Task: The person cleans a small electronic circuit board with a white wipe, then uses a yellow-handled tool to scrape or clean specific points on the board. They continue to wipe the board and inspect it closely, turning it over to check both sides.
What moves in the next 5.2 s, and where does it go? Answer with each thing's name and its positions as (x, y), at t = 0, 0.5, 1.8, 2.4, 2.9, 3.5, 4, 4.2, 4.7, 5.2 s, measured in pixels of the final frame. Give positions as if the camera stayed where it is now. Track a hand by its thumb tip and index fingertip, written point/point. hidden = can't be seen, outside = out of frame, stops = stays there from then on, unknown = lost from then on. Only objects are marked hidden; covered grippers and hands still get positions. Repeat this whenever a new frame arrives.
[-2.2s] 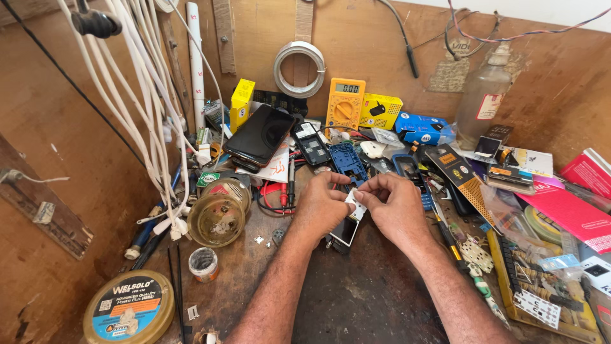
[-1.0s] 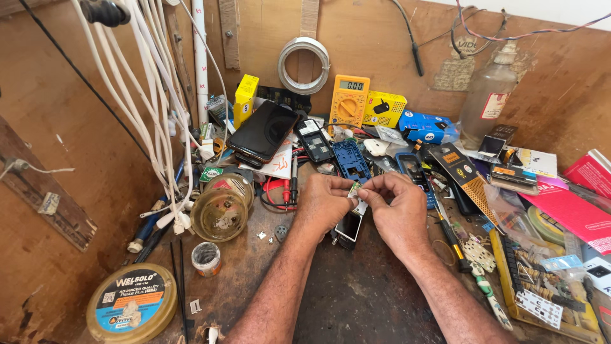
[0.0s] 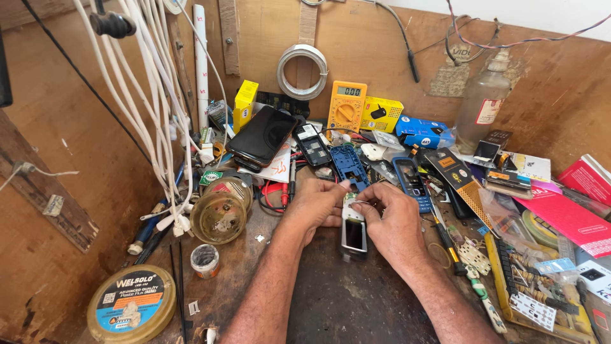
left hand: (348, 184)/(350, 197) (347, 201)/(348, 198) (346, 202)/(348, 197) (351, 199)/(352, 195) (350, 204)/(349, 196) (349, 202)/(349, 194) (353, 199)/(350, 191) (353, 198)/(351, 190) (351, 202)/(351, 191) (349, 202)/(349, 193)
right hand: (355, 205)/(362, 202) (358, 207)/(358, 201) (361, 210)/(358, 207) (356, 208)/(352, 190) (359, 212)/(359, 208) (361, 208)/(359, 203) (367, 200)/(359, 190) (363, 204)/(358, 190) (361, 209)/(361, 205) (363, 208)/(361, 204)

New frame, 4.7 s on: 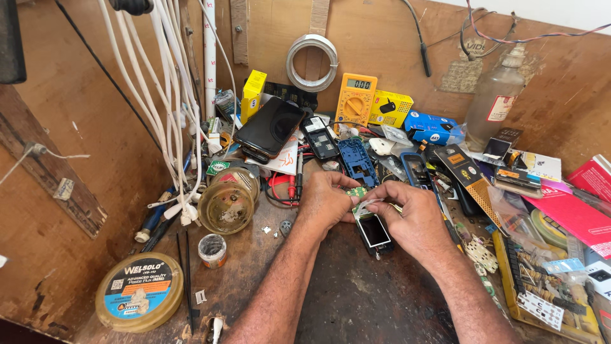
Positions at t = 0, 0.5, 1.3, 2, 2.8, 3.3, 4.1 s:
green phone circuit board with screen and white keypad sheet: (368, 220) (369, 220) (361, 199) (373, 179) (368, 187) (359, 175) (356, 179)
left hand: (359, 197)/(359, 186) (357, 197)/(358, 188) (344, 185)/(342, 165) (353, 178)/(343, 161) (365, 190)/(367, 185) (356, 180)/(357, 174) (359, 179)/(357, 179)
right hand: (371, 205)/(370, 201) (372, 204)/(370, 200) (374, 194)/(377, 166) (395, 175)/(402, 157) (393, 182)/(391, 166) (373, 194)/(372, 191) (373, 194)/(370, 193)

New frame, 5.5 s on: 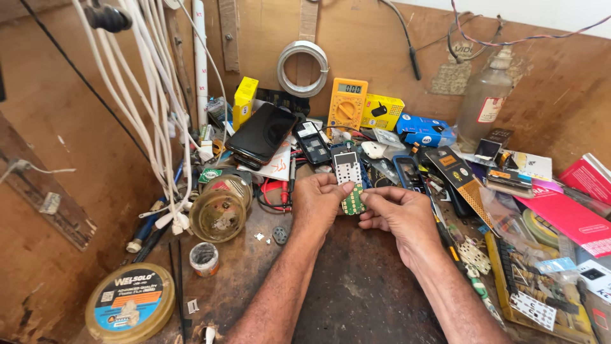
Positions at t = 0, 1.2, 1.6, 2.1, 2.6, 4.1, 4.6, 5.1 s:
green phone circuit board with screen and white keypad sheet: (349, 183) (350, 184) (351, 185) (350, 186) (348, 185) (350, 181) (360, 191) (359, 189)
left hand: (352, 183)/(349, 184) (352, 185)/(348, 185) (353, 186)/(349, 186) (353, 184)/(348, 188) (349, 184)/(347, 188) (352, 183)/(352, 179) (362, 191)/(359, 187) (361, 190)/(358, 187)
right hand: (367, 195)/(364, 196) (366, 194)/(363, 197) (363, 194)/(363, 199) (363, 195)/(363, 198) (365, 195)/(360, 196) (486, 176)/(479, 175) (513, 223)/(513, 222) (473, 231)/(475, 232)

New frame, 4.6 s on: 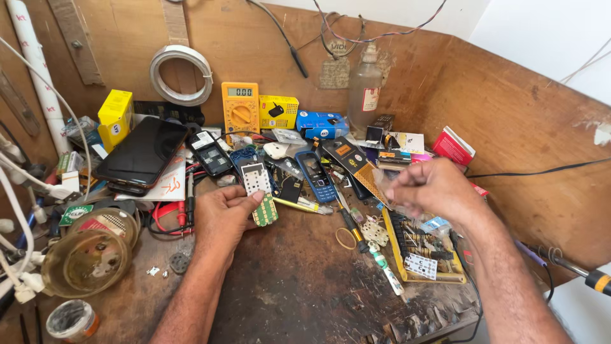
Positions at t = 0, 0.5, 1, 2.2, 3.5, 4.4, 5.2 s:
left hand: (260, 194)/(259, 191) (259, 193)/(258, 191) (258, 192)/(255, 191) (259, 193)/(250, 191) stops
right hand: (393, 195)/(393, 194) (366, 209)/(368, 210) (319, 208)/(320, 206) (311, 200)/(314, 197) (276, 206)/(274, 201) (273, 209)/(268, 202) (276, 208)/(268, 200)

